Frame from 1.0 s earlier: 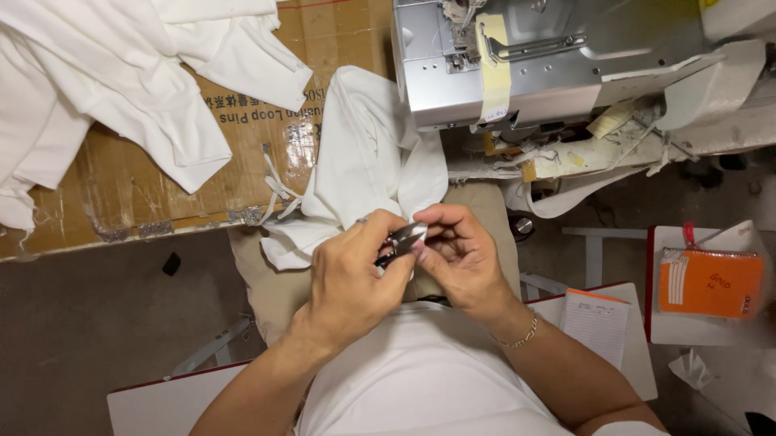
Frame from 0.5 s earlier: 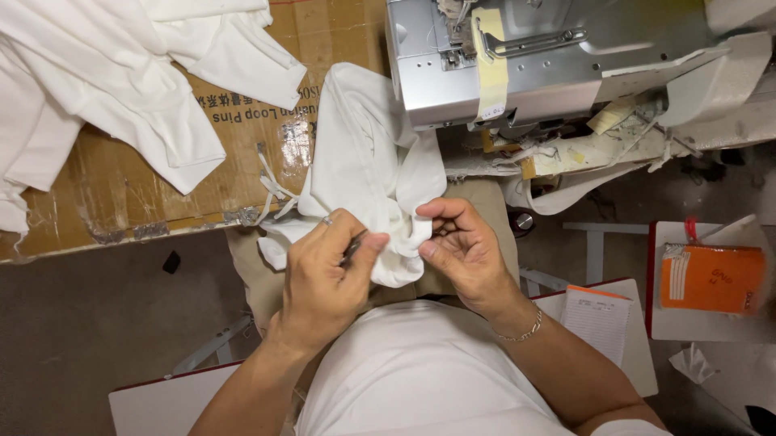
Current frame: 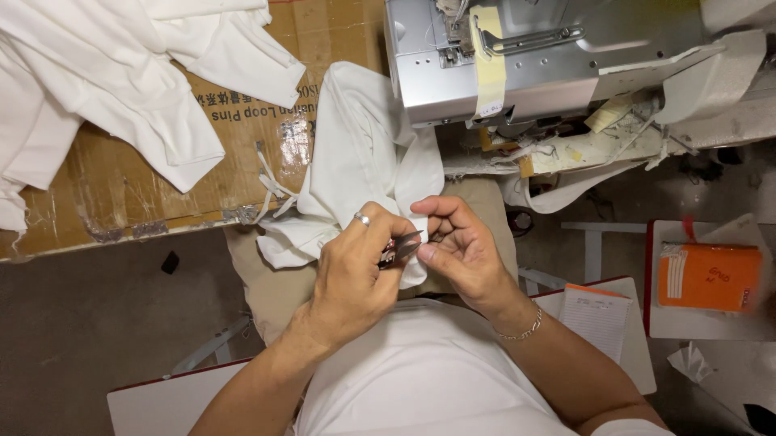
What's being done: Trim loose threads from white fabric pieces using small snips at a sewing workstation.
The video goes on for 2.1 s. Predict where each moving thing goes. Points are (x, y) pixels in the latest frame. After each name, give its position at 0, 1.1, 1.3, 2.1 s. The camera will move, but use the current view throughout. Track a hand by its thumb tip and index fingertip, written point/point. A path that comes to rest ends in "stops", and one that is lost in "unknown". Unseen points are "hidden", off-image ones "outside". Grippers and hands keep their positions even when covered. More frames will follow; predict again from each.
left hand: (412, 244)/(416, 240) (398, 256)/(403, 236) (400, 253)/(410, 239) (407, 261)/(408, 233)

